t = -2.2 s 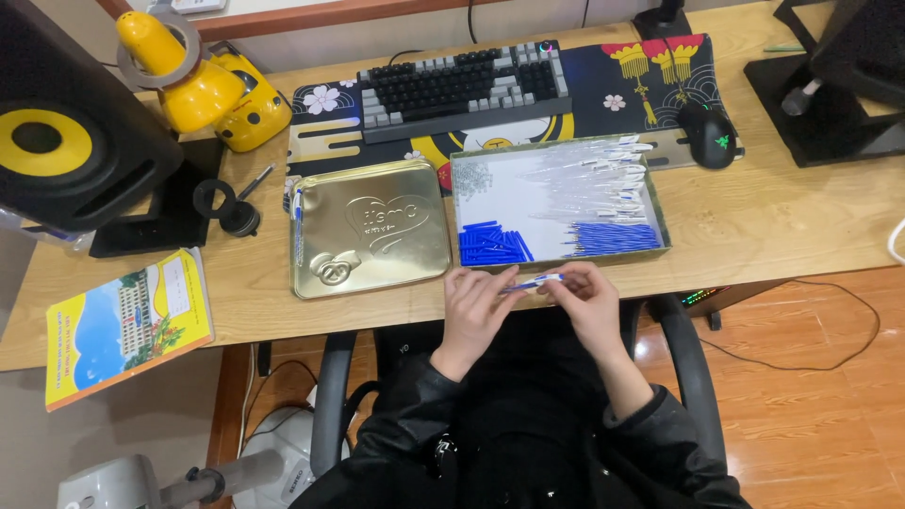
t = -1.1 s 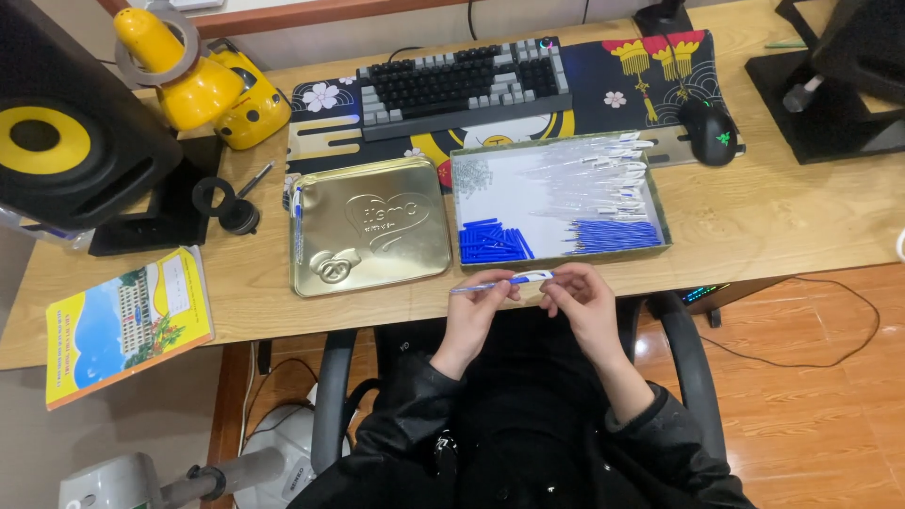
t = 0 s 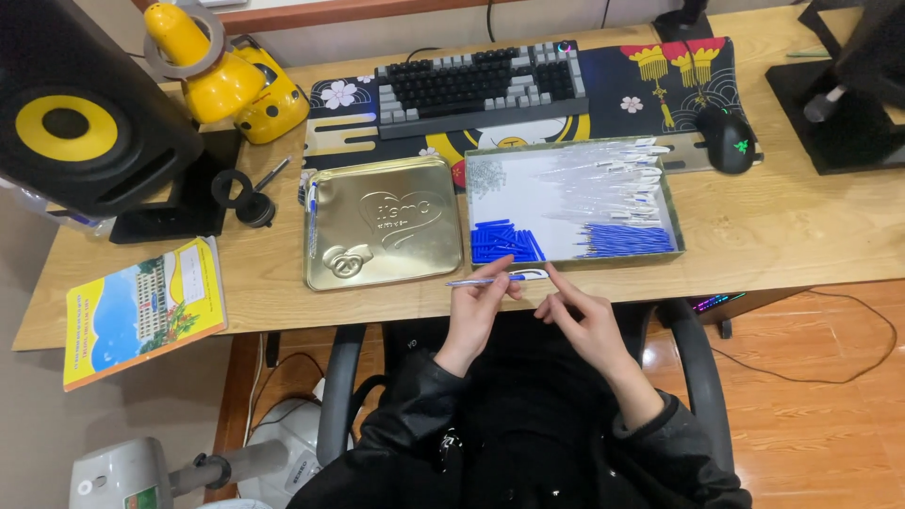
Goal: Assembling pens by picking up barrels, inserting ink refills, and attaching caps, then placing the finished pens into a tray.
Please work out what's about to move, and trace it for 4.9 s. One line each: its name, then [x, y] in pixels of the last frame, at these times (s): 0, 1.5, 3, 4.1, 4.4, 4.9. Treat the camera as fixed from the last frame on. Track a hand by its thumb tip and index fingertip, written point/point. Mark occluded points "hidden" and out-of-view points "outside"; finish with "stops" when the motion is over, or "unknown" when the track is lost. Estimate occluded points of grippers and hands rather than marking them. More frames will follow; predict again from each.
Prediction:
assembled blue and white pen: [498, 280] [310, 223] [330, 223] stops
left hand: [508, 278]/[511, 256] [336, 228]/[329, 219] [478, 279]/[480, 241] [492, 295]/[488, 261] [486, 290]/[482, 258] [465, 268]/[469, 239]
right hand: [552, 300]/[545, 264] [559, 298]/[544, 277] [606, 227]/[602, 208] [575, 235]/[574, 231] [568, 228]/[569, 222] [505, 272]/[497, 257]

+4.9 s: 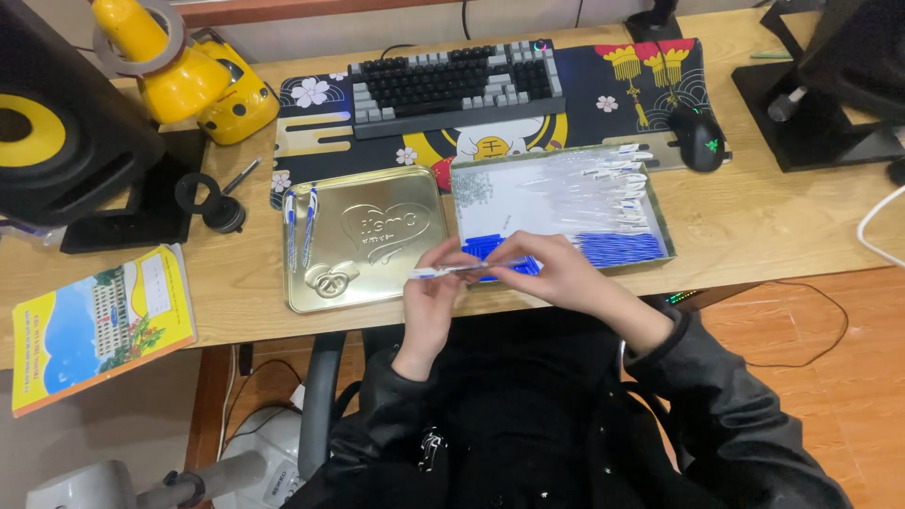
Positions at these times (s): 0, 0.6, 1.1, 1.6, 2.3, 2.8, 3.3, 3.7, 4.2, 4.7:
clear pen barrel with white clip: [452, 270] [422, 272] [423, 279] [433, 274] [488, 306] [484, 298] [483, 294] [485, 295] [480, 298] [471, 280]
blue ink refill: hidden hidden hidden hidden hidden hidden [584, 249] [564, 237] [542, 233] [561, 252]
left hand: [454, 271]/[457, 241] [412, 252]/[431, 245] [418, 253]/[437, 247] [433, 265]/[464, 265] [508, 308]/[516, 288] [503, 301]/[511, 283] [501, 297]/[508, 280] [502, 297]/[508, 280] [501, 299]/[505, 282] [486, 283]/[489, 262]
right hand: [495, 274]/[486, 259] [524, 237]/[501, 232] [529, 243]/[518, 241] [533, 237]/[522, 227] [512, 298]/[510, 292] [539, 276]/[532, 273] [595, 258]/[595, 259] [571, 230]/[567, 218] [542, 240]/[539, 208] [545, 257]/[542, 258]

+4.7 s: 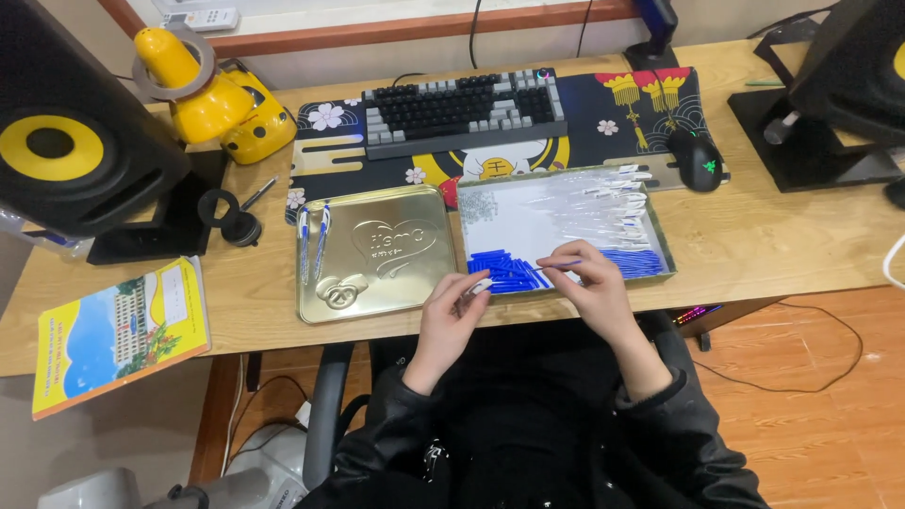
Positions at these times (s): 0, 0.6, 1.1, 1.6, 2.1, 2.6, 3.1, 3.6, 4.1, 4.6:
clear pen barrel with white clip: [472, 291] [482, 301] [471, 294] [473, 294] [479, 299] [477, 297] [480, 299] [485, 303] stops
blue pen cap: hidden hidden hidden [509, 265] [516, 285] [525, 259] [508, 289] [506, 293] [508, 294] hidden
left hand: [487, 294]/[490, 274] [496, 306]/[500, 281] [486, 297]/[488, 274] [487, 296]/[491, 276] [493, 302]/[497, 280] [493, 301]/[496, 282] [495, 305]/[498, 285] [497, 307]/[502, 286] [497, 308]/[502, 286] [502, 313]/[508, 287]
right hand: [544, 269]/[540, 270] [533, 273]/[524, 267] [517, 261]/[510, 255] [512, 273]/[511, 265] [503, 296]/[497, 287] [523, 270]/[506, 252] [519, 289]/[506, 281] [516, 294]/[500, 284] [521, 294]/[505, 289] [521, 308]/[514, 304]

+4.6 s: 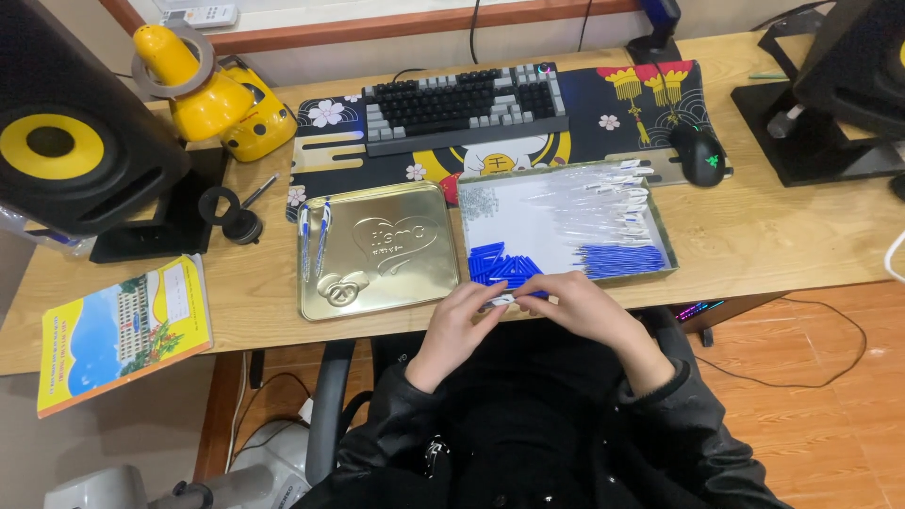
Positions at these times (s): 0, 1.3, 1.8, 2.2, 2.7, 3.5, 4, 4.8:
clear pen barrel with white clip: [492, 303] [500, 314] [524, 320] [485, 292] [498, 301] [491, 299] stops
left hand: [503, 309]/[509, 283] [514, 316]/[515, 302] [532, 327]/[534, 315] [494, 300]/[494, 282] [508, 308]/[498, 296] [503, 306]/[493, 283] stops
right hand: [522, 303]/[515, 299] [530, 299]/[531, 250] [526, 315]/[533, 262] [551, 309]/[536, 282] [544, 315]/[530, 283] stops

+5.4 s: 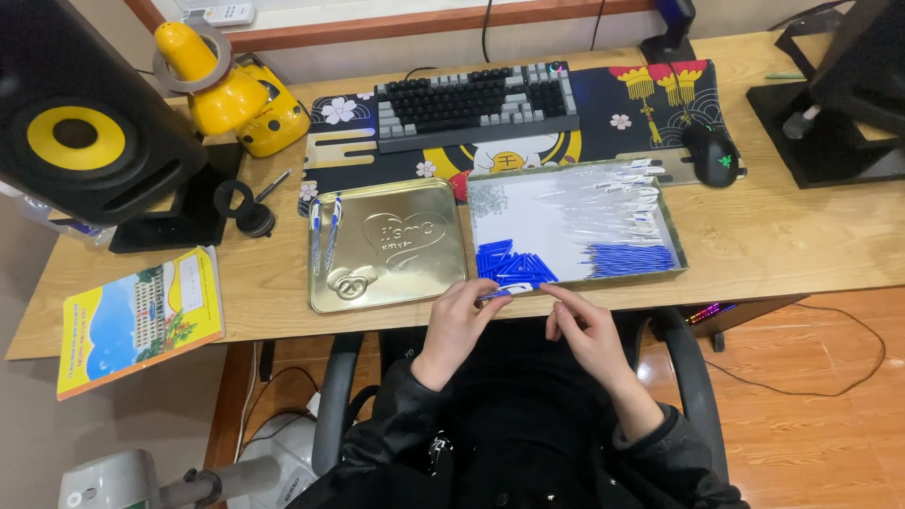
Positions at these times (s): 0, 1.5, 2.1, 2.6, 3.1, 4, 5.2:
clear pen barrel with white clip: [499, 293] [389, 241] [337, 236] [333, 227] [339, 233] stops
clear pen barrel with white clip: hidden hidden hidden hidden hidden [493, 281] [426, 251]
left hand: [508, 301]/[498, 288] [392, 250]/[388, 244] [340, 244]/[337, 237] [345, 242]/[343, 235] [415, 251]/[419, 245] [486, 279]/[500, 298] [440, 257]/[443, 256]
right hand: [557, 308]/[540, 286] [562, 302]/[544, 289] [554, 308]/[535, 301] [577, 264]/[569, 256] [585, 246]/[583, 233] [488, 325]/[487, 316] [531, 224]/[511, 205]

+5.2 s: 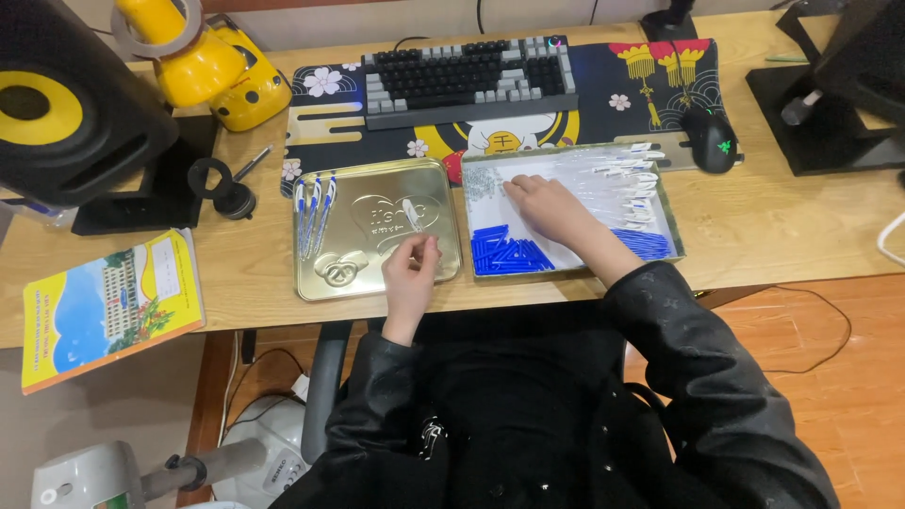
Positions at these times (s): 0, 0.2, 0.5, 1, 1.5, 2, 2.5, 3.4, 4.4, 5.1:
clear pen barrel with white clip: [419, 235] [421, 234] [421, 234] [448, 241] [455, 248] [449, 243] [443, 234] [439, 234] [494, 267] [490, 262]
blue ink refill: hidden hidden hidden hidden hidden hidden hidden [592, 191] [522, 232] hidden
left hand: [434, 241]/[437, 240] [437, 242]/[440, 241] [439, 244]/[441, 243] [456, 250]/[447, 247] [460, 256]/[453, 249] [456, 252]/[453, 245] [453, 244]/[455, 238] [446, 246]/[443, 233] [495, 274]/[495, 259] [492, 271]/[493, 253]
right hand: [526, 206]/[506, 187] [528, 203]/[512, 191] [523, 199]/[511, 195] [509, 209]/[502, 203] [478, 218]/[473, 213] [500, 211]/[495, 194] [610, 242]/[606, 244] [588, 183]/[581, 167] [520, 240]/[511, 224] [543, 250]/[537, 241]

